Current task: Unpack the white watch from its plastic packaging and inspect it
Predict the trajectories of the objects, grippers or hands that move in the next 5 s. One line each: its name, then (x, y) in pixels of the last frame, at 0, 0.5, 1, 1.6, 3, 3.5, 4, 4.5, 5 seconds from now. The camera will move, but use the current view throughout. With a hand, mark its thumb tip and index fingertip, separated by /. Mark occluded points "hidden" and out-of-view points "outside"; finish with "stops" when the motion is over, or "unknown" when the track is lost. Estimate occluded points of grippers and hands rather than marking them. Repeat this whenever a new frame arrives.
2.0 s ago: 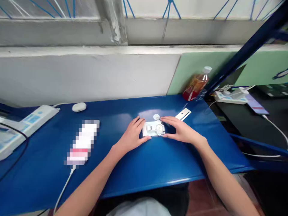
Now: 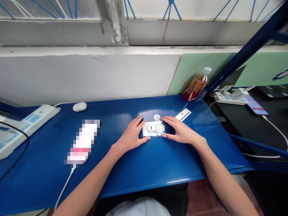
left hand: (149, 137)/(147, 120) (149, 137)/(146, 117) (149, 133)/(149, 122) (148, 130)/(149, 122) (151, 139)/(150, 124) stops
right hand: (164, 136)/(160, 119) (163, 140)/(159, 118) (163, 133)/(157, 122) (163, 128)/(161, 123) (164, 130)/(158, 124) (164, 130)/(158, 124) (165, 126)/(162, 124) (164, 134)/(159, 128) (162, 131)/(159, 128)

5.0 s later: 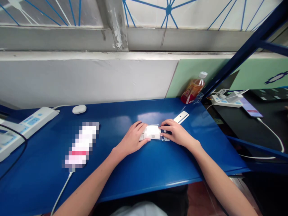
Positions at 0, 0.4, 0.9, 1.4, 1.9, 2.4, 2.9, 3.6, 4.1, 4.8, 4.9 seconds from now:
white wristwatch: hidden hidden (161, 130) (166, 128) (163, 129) (176, 122) (181, 118) (161, 97) (157, 95) stops
left hand: (150, 139)/(150, 127) (149, 139)/(149, 126) (149, 139)/(148, 126) (149, 139)/(148, 127) (148, 139)/(148, 126) (148, 139)/(148, 127) (152, 138)/(150, 121) (165, 113)/(171, 121) (165, 115)/(173, 122) (161, 112)/(172, 127) (160, 112)/(172, 125)
right hand: (161, 134)/(158, 131) (164, 133)/(161, 131) (160, 134)/(157, 127) (165, 133)/(164, 127) (162, 133)/(159, 128) (173, 123)/(172, 120) (177, 121)/(176, 121) (159, 89)/(153, 95) (160, 88)/(144, 90) (165, 81)/(144, 92) (165, 81)/(144, 92)

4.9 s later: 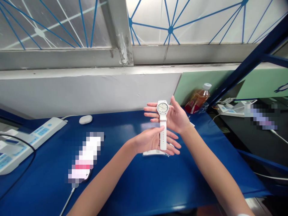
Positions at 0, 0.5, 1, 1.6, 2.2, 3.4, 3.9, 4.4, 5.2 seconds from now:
white wristwatch: (162, 108) (162, 108) (163, 108) (161, 109) (157, 113) (157, 120) stops
left hand: (165, 126)/(178, 140) (165, 127)/(177, 137) (165, 127)/(177, 138) (166, 128)/(175, 137) (161, 135)/(168, 140) stops
right hand: (170, 95)/(149, 106) (169, 96)/(148, 109) (165, 98)/(148, 112) (163, 100)/(147, 112) (159, 103)/(143, 115) (153, 110)/(147, 117) (158, 104)/(142, 117) stops

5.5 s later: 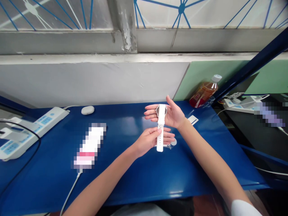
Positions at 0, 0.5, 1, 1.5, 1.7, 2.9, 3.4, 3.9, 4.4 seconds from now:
white wristwatch: (162, 111) (161, 113) (173, 118) (173, 125) (171, 127) (171, 132) (160, 119) (169, 126) (179, 126)
clear plastic pouch with white card and round tag: (164, 146) (164, 146) (164, 146) (164, 146) (164, 146) (164, 146) (164, 146) (164, 142) (158, 135)
left hand: (164, 129)/(171, 131) (165, 131)/(172, 134) (154, 121)/(173, 133) (172, 139)/(174, 128) (175, 141)/(175, 136) (176, 142)/(177, 144) (160, 129)/(162, 126) (163, 141)/(162, 126) (158, 140)/(158, 127)
right hand: (165, 96)/(147, 109) (161, 106)/(145, 110) (174, 106)/(170, 112) (177, 116)/(169, 118) (173, 120)/(166, 121) (189, 110)/(162, 122) (179, 116)/(169, 115) (171, 125)/(168, 125) (180, 124)/(178, 125)

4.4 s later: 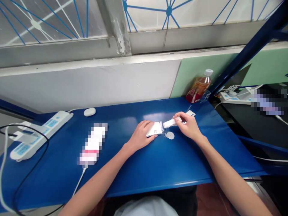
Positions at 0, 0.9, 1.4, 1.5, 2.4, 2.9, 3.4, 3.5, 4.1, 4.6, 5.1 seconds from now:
white wristwatch: (176, 121) (165, 126) (162, 126) (159, 126) hidden hidden hidden hidden hidden hidden hidden
right hand: (176, 119)/(174, 120) (166, 124)/(166, 122) (167, 126)/(164, 123) (165, 130)/(161, 123) (164, 130)/(160, 122) (162, 132)/(157, 125) (161, 132)/(157, 125) (161, 132)/(157, 125) (160, 133)/(155, 124) (157, 138)/(154, 124) (156, 139)/(154, 124)

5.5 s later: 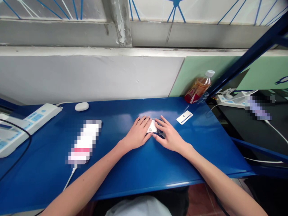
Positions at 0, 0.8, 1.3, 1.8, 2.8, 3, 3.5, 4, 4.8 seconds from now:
clear plastic pouch with white card and round tag: (152, 126) (152, 128) (155, 127) (160, 130) (159, 131) (159, 131) (159, 131) (159, 131) (156, 128)
left hand: (152, 133)/(153, 120) (154, 137)/(154, 121) (151, 134)/(154, 120) (151, 132)/(151, 118) (155, 143)/(155, 120) (155, 143)/(155, 120) (156, 143)/(155, 120) (155, 142)/(155, 120) (149, 129)/(152, 119)
right hand: (154, 135)/(152, 125) (160, 130)/(156, 120) (166, 126)/(163, 125) (166, 120)/(164, 120) (164, 142)/(160, 119) (164, 141)/(160, 119) (164, 141)/(160, 119) (164, 141)/(160, 118) (164, 129)/(162, 119)

